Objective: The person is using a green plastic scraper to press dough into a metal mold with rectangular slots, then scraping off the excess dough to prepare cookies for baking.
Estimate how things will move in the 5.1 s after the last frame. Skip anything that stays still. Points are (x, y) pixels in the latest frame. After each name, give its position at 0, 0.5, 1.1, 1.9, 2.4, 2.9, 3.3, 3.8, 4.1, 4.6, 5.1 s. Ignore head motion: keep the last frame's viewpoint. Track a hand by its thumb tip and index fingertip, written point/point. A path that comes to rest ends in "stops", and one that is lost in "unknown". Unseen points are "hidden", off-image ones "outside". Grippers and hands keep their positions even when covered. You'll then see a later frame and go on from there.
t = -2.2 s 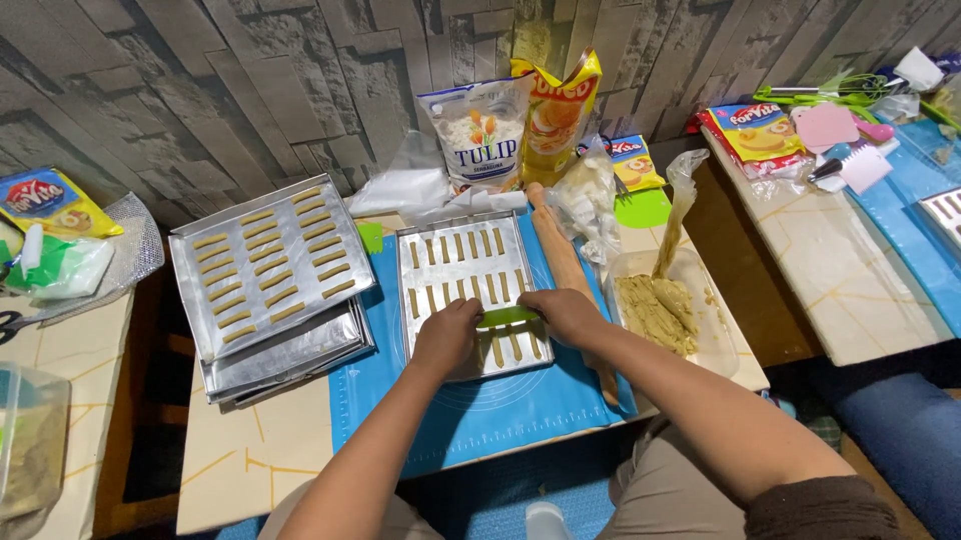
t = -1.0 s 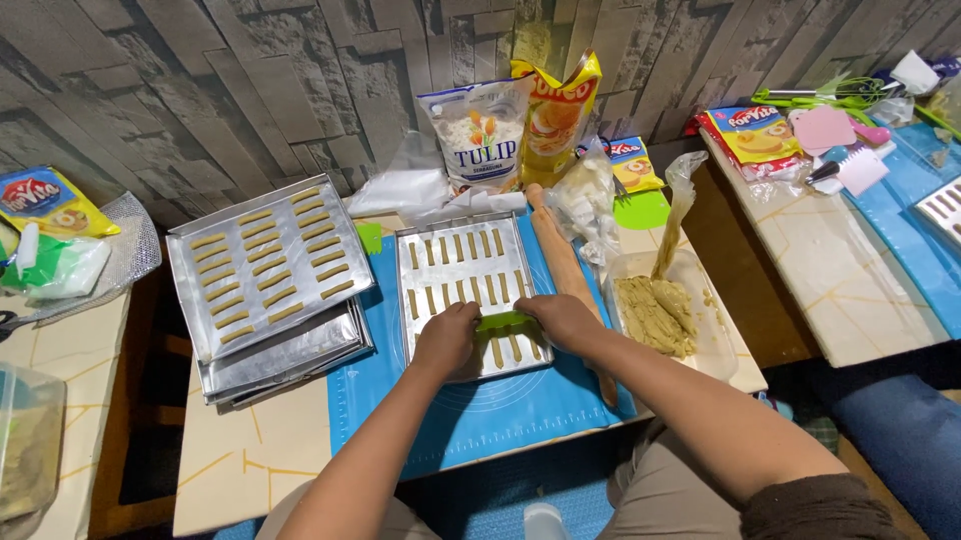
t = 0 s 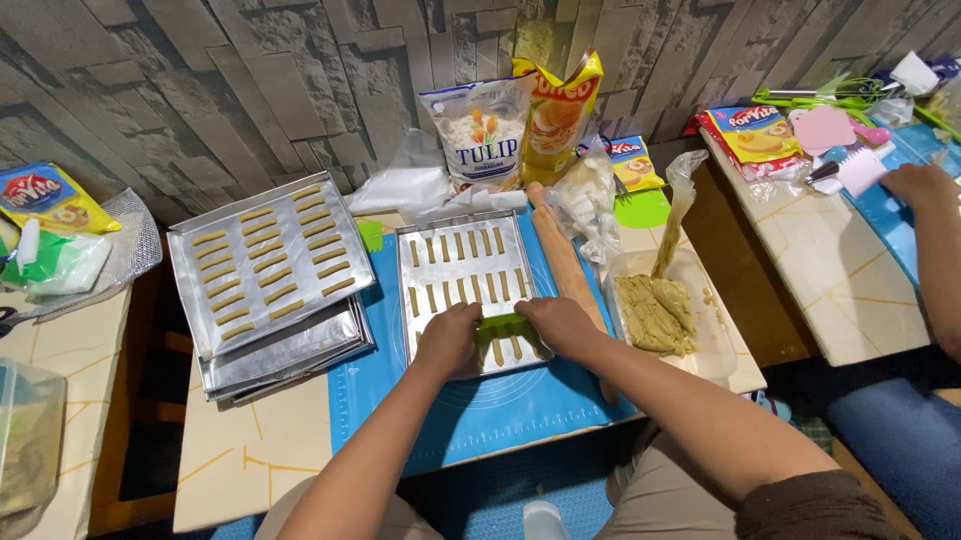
green plastic scraper: (503, 324) (504, 328) (506, 332) (505, 316) (502, 307) (481, 280) (479, 280) (475, 277) (487, 273) (577, 286) (600, 292)
left hand: (471, 327)/(479, 322) (469, 327)/(479, 324) (473, 330)/(481, 325) (473, 316)/(479, 314) (473, 313)/(474, 311) (443, 294)/(443, 293) (439, 293)/(440, 294) (436, 291)/(435, 294) (444, 289)/(448, 291) (540, 303)/(538, 303) (567, 310)/(565, 309)
right hand: (532, 316)/(511, 307) (529, 324)/(515, 312) (532, 327)/(518, 315) (538, 312)/(523, 301) (530, 302)/(520, 297) (532, 291)/(527, 279) (494, 319)/(495, 317) (495, 306)/(494, 305) (576, 275)/(576, 266) (665, 284)/(651, 279) (680, 297)/(644, 291)

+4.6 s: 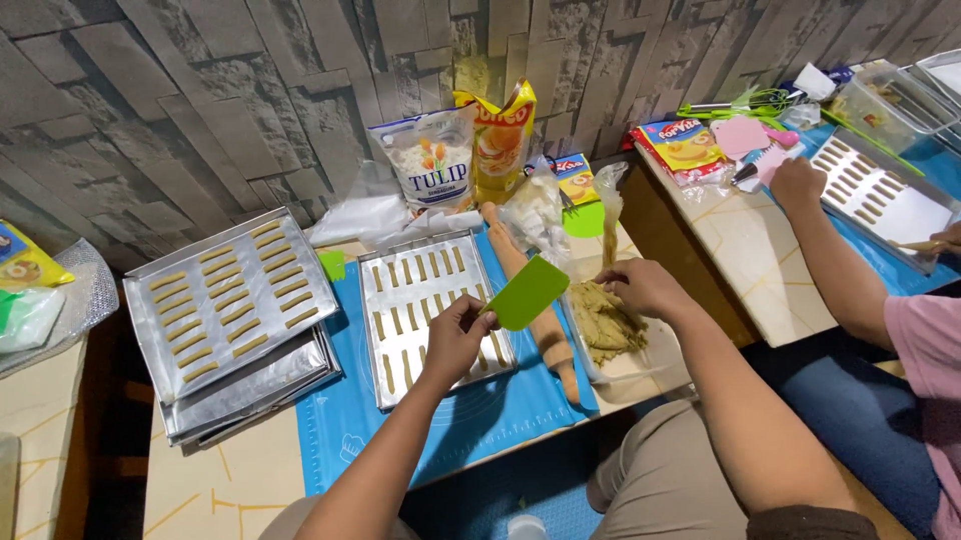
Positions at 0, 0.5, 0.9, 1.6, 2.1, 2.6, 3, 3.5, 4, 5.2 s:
green plastic scraper: (527, 294) (550, 298) (538, 288) (441, 321) (416, 340) (420, 342) (419, 344) (420, 344) (420, 345) (422, 355)
left hand: (494, 313)/(493, 314) (521, 318)/(519, 317) (511, 309)/(507, 308) (402, 330)/(405, 329) (381, 352)/(385, 353) (386, 351)/(390, 351) (387, 351)/(389, 350) (386, 352)/(390, 350) (387, 352)/(391, 352) (384, 373)/(400, 363)
right hand: (610, 285)/(598, 283) (623, 296)/(591, 293) (617, 277)/(605, 272) (475, 315)/(464, 304) (445, 326)/(446, 328) (454, 327)/(449, 332) (452, 332)/(448, 334) (456, 333)/(450, 335) (454, 335)/(446, 336) (461, 358)/(452, 351)

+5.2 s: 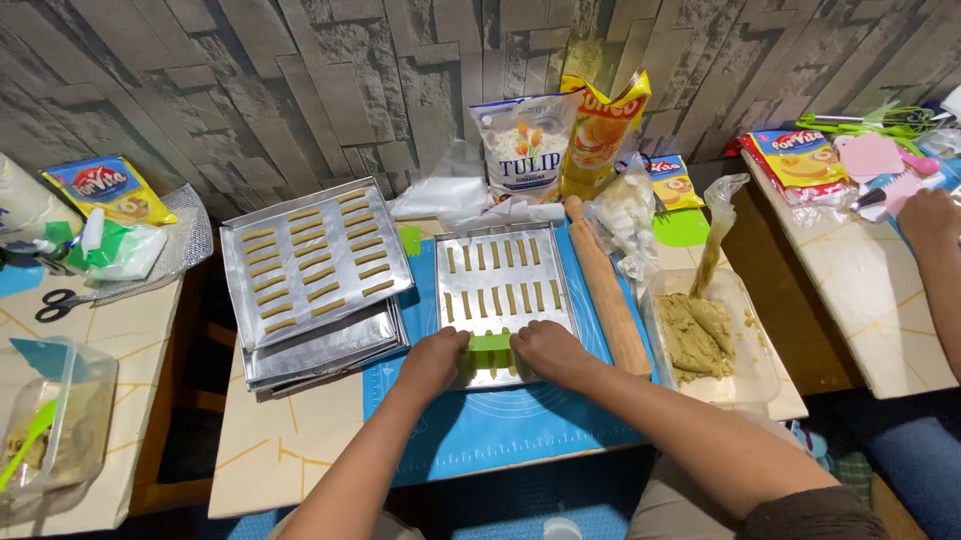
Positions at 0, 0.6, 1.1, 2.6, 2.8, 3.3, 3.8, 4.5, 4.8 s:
green plastic scraper: (490, 343) (492, 336) (490, 331) (464, 284) (464, 284) (473, 279) (495, 287) (506, 324) (481, 332)
left hand: (451, 355)/(467, 349) (451, 342)/(465, 338) (449, 341)/(459, 335) (427, 300)/(425, 305) (426, 301)/(425, 306) (433, 296)/(431, 299) (450, 303)/(450, 303) (468, 328)/(470, 329) (451, 337)/(454, 338)
right hand: (527, 352)/(518, 343) (532, 332)/(523, 330) (531, 328)/(520, 324) (513, 328)/(509, 324) (508, 330)/(503, 330) (541, 292)/(533, 292) (701, 289)/(704, 293) (539, 334)/(532, 318) (511, 328)/(510, 329)

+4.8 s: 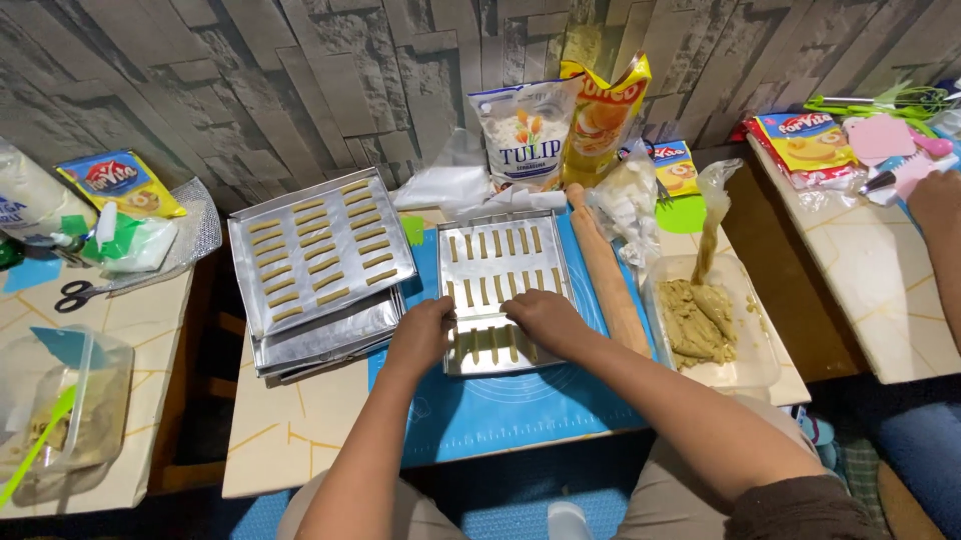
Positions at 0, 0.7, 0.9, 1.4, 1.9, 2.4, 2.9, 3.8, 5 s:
green plastic scraper: (480, 318) (473, 323) (473, 323) (473, 325) (472, 332) (473, 325) (473, 304) (456, 261) (481, 280)
left hand: (451, 323)/(453, 324) (440, 328)/(449, 327) (438, 328)/(450, 323) (436, 328)/(448, 327) (435, 333)/(444, 334) (441, 328)/(446, 328) (433, 310)/(436, 311) (416, 280)/(416, 282) (441, 291)/(440, 291)
right hand: (510, 314)/(509, 315) (505, 319)/(498, 317) (504, 319)/(495, 317) (507, 324)/(493, 318) (507, 329)/(494, 321) (507, 321)/(497, 317) (509, 303)/(501, 283) (456, 328)/(458, 327) (681, 278)/(681, 279)

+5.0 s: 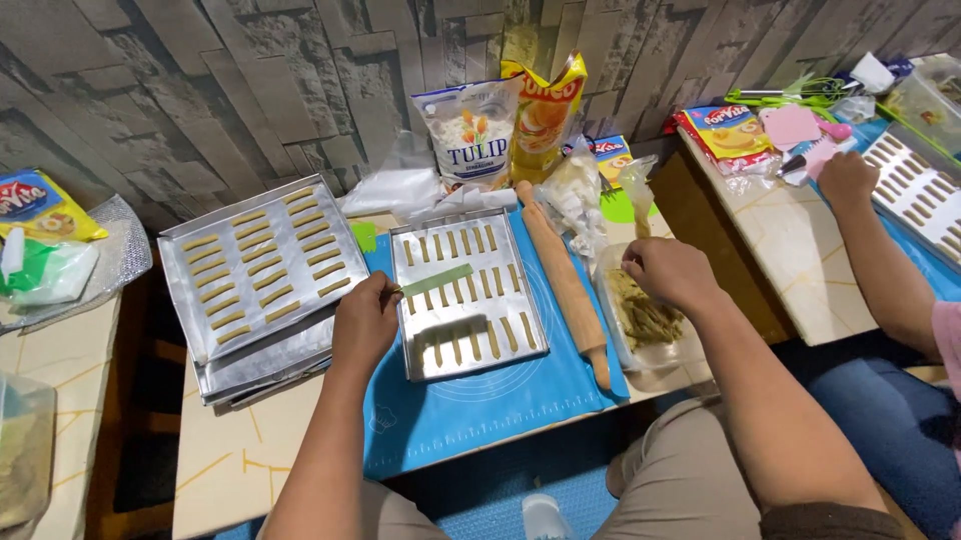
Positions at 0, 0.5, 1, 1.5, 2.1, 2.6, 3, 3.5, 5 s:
green plastic scraper: (437, 280) (493, 306) (509, 337) (506, 342) stops
left hand: (397, 295)/(396, 296) (456, 314)/(454, 312) (478, 344)/(482, 344) stops
right hand: (628, 264)/(628, 265) (601, 291)/(596, 269) (540, 334)/(531, 332) (540, 339)/(530, 337) (540, 342)/(529, 341) (547, 343)/(531, 340) (545, 344)/(528, 341) stops

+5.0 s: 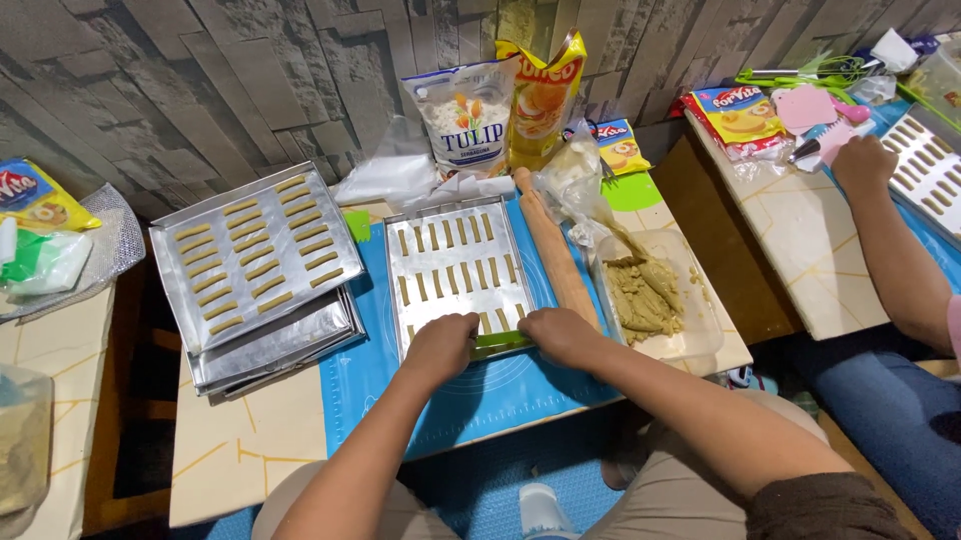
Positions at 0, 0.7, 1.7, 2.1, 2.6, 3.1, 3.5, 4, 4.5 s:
green plastic scraper: (500, 339) (482, 304) (463, 282) stops
left hand: (468, 342)/(476, 337) (442, 315)/(443, 309) (428, 297)/(425, 300) stops
right hand: (541, 342)/(526, 337) (536, 324)/(527, 313) (512, 336)/(515, 329) (516, 342)/(513, 342) (513, 345)/(523, 337) (514, 330)/(525, 325) (539, 319)/(538, 316) (510, 345)/(518, 336) (521, 325)/(525, 322)

